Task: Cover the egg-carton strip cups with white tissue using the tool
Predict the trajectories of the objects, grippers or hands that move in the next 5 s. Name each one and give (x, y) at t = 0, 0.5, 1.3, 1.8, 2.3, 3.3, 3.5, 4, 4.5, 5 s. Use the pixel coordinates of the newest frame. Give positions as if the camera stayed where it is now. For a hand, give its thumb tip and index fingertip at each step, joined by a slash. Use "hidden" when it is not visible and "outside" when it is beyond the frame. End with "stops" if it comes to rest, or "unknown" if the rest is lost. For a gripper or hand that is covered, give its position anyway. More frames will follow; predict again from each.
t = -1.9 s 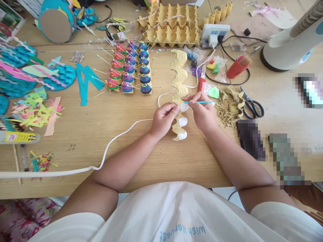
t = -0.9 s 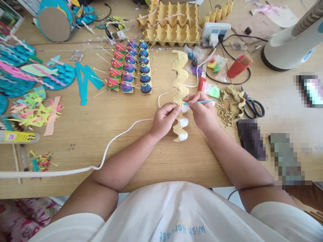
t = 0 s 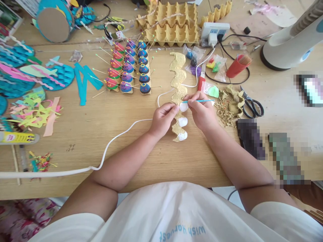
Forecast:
left hand: (180, 105)/(180, 111) (173, 97)/(177, 101) (173, 97)/(177, 103) (173, 97)/(176, 101) (175, 97)/(176, 102) (171, 96)/(176, 100) (170, 94)/(177, 96) (172, 95)/(177, 98) (172, 95)/(177, 98) (169, 97)/(177, 98)
right hand: (185, 99)/(193, 103) (182, 104)/(186, 106) (181, 104)/(187, 106) (180, 105)/(187, 106) (181, 106)/(186, 107) (182, 105)/(187, 105) stops

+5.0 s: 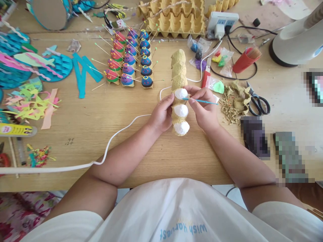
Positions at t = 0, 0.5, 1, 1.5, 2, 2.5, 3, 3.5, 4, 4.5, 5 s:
left hand: (172, 91)/(181, 93) (174, 87)/(181, 93) (172, 88)/(182, 93) (171, 87)/(180, 94) (172, 87)/(180, 95) (168, 86)/(177, 95) (171, 87)/(178, 97) (175, 88)/(182, 96) (174, 87)/(180, 95) (176, 89)/(181, 96) (179, 90)/(177, 99)

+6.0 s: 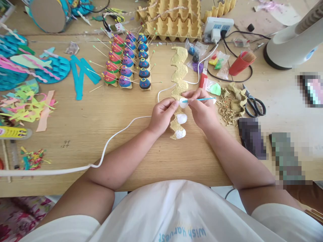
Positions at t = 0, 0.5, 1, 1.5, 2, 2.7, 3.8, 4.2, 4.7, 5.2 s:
left hand: (180, 99)/(178, 109) (180, 99)/(178, 108) (180, 100)/(177, 109) (182, 101)/(179, 110) (183, 102)/(179, 112) (180, 98)/(178, 106) (178, 96)/(177, 103) (178, 95)/(177, 102) stops
right hand: (185, 97)/(193, 101) (185, 99)/(192, 101) (193, 91)/(197, 100) (188, 96)/(196, 102) (187, 98)/(197, 102) (192, 91)/(196, 99) (194, 90)/(198, 98) (192, 90)/(195, 99) (190, 93)/(197, 98) (195, 88)/(198, 97)

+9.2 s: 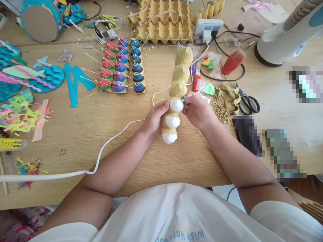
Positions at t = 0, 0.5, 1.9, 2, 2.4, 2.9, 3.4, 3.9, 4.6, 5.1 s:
thin blue sculpting tool: (191, 98) (193, 97) (198, 105) (198, 105) (202, 100) (194, 113) (195, 112) (194, 110) (202, 107) hidden
right hand: (181, 94)/(189, 100) (180, 93)/(187, 99) (183, 96)/(177, 103) (184, 97)/(176, 102) (194, 92)/(181, 91) (184, 104)/(175, 99) (184, 101)/(174, 97) (183, 101)/(174, 98) (193, 90)/(185, 100) (182, 92)/(176, 106)

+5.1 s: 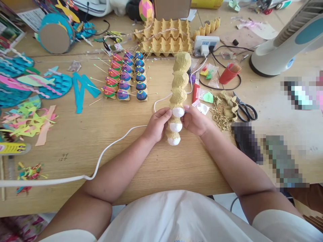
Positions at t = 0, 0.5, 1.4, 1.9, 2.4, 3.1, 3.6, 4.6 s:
right hand: (182, 101)/(176, 113) (182, 102)/(176, 113) (181, 105)/(178, 111) (179, 105)/(178, 110) (180, 104)/(178, 110) (180, 103)/(176, 110) (179, 107)/(179, 112) (178, 106)/(178, 111)

